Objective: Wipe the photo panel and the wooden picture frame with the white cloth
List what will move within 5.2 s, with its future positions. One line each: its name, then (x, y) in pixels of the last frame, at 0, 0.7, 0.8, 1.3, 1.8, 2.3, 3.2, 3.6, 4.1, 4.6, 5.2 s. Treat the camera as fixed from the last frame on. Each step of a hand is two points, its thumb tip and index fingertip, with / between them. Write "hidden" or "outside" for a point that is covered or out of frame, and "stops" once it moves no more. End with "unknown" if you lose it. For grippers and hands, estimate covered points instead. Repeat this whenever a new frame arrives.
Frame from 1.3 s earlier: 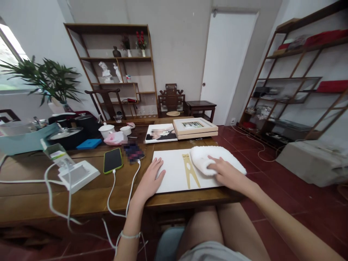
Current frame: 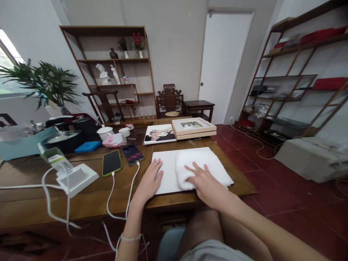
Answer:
white fluffy cloth: (201, 167) (193, 151) (192, 152) (193, 171) (188, 176) (183, 152) (168, 151) (205, 145) (208, 155) (216, 163) (225, 176)
right hand: (203, 189)/(185, 183) (192, 162)/(178, 159) (189, 163)/(177, 160) (201, 190)/(182, 188) (186, 196)/(173, 194) (179, 163)/(170, 160) (166, 160)/(159, 162) (209, 151)/(198, 151) (213, 170)/(199, 168) (222, 182)/(206, 177) (226, 200)/(213, 197)

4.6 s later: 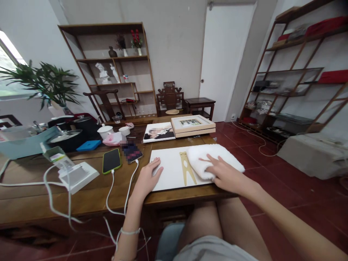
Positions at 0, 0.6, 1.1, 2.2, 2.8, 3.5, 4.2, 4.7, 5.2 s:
white fluffy cloth: (213, 160) (222, 173) (205, 146) (207, 153) (203, 150) (202, 164) (203, 179) (186, 149) (189, 167)
right hand: (219, 179)/(203, 175) (222, 197)/(210, 194) (201, 157)/(196, 158) (203, 165)/(196, 164) (195, 156)/(190, 159) (200, 181)/(190, 179) (195, 205)/(186, 199) (178, 160)/(174, 160) (183, 188)/(175, 183)

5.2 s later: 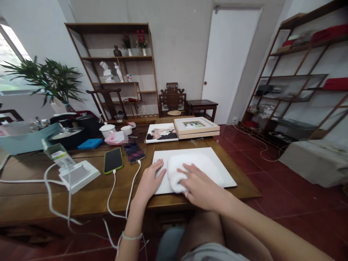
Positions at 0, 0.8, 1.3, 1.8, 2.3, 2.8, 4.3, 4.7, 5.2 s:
white fluffy cloth: (194, 170) (196, 175) (176, 168) (188, 152) (196, 148) (208, 149) (229, 178) (208, 149) (226, 176)
left hand: (166, 169)/(165, 162) (163, 168)/(166, 163) (148, 159)/(153, 150) (163, 167)/(166, 165) (163, 168)/(165, 164) (166, 169)/(166, 164) stops
right hand: (187, 192)/(179, 186) (199, 198)/(186, 199) (169, 189)/(159, 186) (175, 159)/(173, 162) (184, 150)/(183, 150) (203, 156)/(199, 159) (235, 198)/(224, 200) (203, 158)/(196, 161) (233, 192)/(226, 196)

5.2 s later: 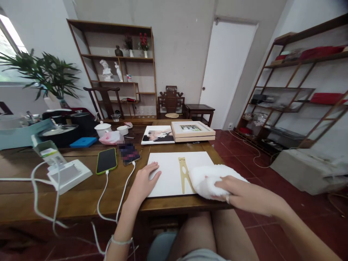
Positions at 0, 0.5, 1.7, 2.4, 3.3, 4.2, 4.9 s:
white fluffy cloth: (219, 181) (201, 154) (201, 184) (192, 174) (188, 179) (190, 185) (181, 168)
right hand: (226, 197)/(218, 201) (195, 161)/(188, 163) (201, 212)/(188, 211) (187, 197)/(176, 194) (189, 204)/(177, 204) (185, 211)/(175, 208) (174, 186)/(166, 182)

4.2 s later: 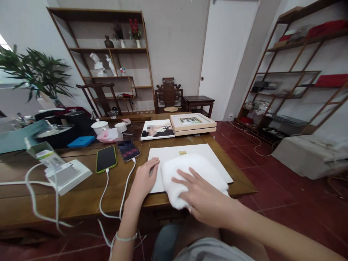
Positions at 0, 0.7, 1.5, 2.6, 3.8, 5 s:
white fluffy cloth: (192, 178) (182, 162) (179, 152) (170, 149) (207, 146) (221, 170)
left hand: (158, 166)/(161, 162) (157, 166)/(162, 162) (150, 164)/(157, 157) (156, 166)/(161, 162) (157, 166)/(159, 162) unknown
right hand: (189, 205)/(179, 202) (176, 181)/(167, 177) (168, 165)/(163, 161) (161, 154)/(160, 155) (204, 155)/(196, 157) (223, 187)/(215, 191)

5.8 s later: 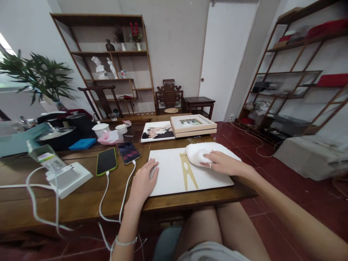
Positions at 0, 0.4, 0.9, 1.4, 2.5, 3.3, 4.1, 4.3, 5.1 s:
white fluffy cloth: (211, 154) (220, 173) (197, 159) (199, 164) (182, 148) (182, 149) (189, 157) (178, 156) (173, 150)
left hand: (157, 169)/(159, 164) (157, 168)/(159, 164) (157, 168)/(158, 164) (157, 168)/(158, 163) (157, 168)/(159, 163) (154, 167)/(159, 164) (154, 167)/(159, 162) (151, 163)/(156, 154) (162, 168)/(165, 167)
right hand: (204, 163)/(206, 167) (214, 182)/(217, 187) (190, 176)/(181, 173) (196, 178)/(189, 179) (175, 158)/(170, 157) (172, 159)/(168, 156) (185, 171)/(178, 168) (168, 171)/(162, 166) (161, 157)/(161, 158)

